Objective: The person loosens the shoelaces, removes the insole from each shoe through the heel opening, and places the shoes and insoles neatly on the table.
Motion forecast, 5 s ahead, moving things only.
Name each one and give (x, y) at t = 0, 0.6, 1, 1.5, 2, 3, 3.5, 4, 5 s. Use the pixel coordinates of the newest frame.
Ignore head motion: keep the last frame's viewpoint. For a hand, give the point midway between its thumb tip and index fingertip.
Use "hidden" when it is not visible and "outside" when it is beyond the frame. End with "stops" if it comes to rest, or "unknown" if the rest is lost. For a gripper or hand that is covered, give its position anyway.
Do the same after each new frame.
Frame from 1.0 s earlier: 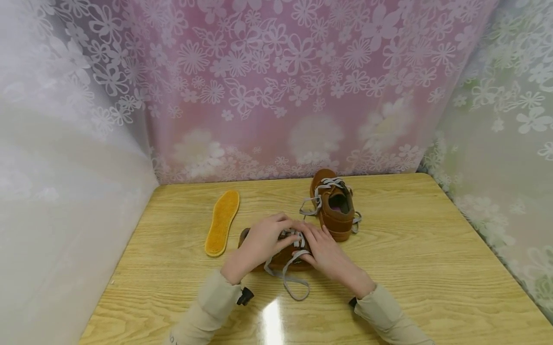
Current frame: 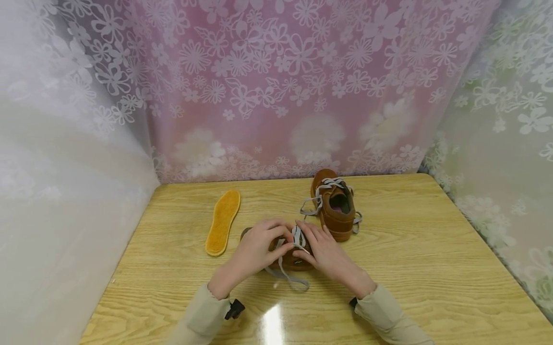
yellow insole: hidden (265, 246) (265, 246) (265, 246) (264, 247) (262, 239) (260, 241) (245, 234) (244, 204)
left hand: (298, 246) (279, 237) (273, 238) (271, 239) (275, 244) (282, 228) (275, 234) (243, 220) (240, 206)

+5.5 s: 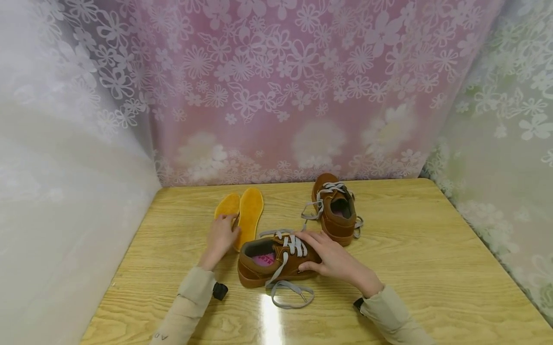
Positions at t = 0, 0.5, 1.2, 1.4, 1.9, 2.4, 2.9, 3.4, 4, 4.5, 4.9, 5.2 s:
brown shoe with grey laces: (283, 258) (282, 258) (282, 257) (283, 258) (284, 259) (282, 263) (282, 266) (294, 266) stops
yellow insole: (225, 216) (217, 218) stops
left hand: (245, 223) (247, 224) (263, 220) (278, 217) (291, 233) (287, 237) (280, 240) (280, 251) (279, 254) (283, 252) (289, 252) (292, 255)
right hand: (301, 250) (301, 250) (304, 248) (306, 264) (300, 297) (313, 278) (316, 260) (322, 246) (322, 249) (321, 249) (313, 251) (316, 248)

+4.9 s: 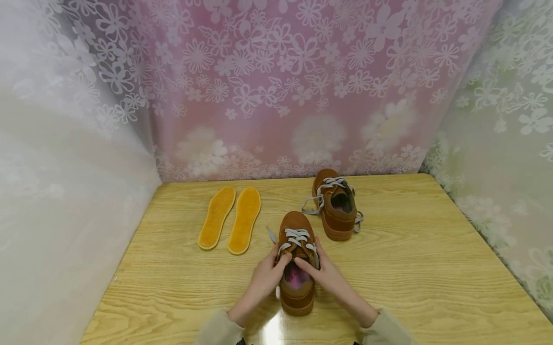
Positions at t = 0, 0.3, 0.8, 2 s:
brown shoe with grey laces: (296, 262) (298, 259) (339, 229) hidden
left hand: (290, 247) (293, 250) (331, 221) unknown
right hand: (314, 246) (317, 243) (363, 212) unknown

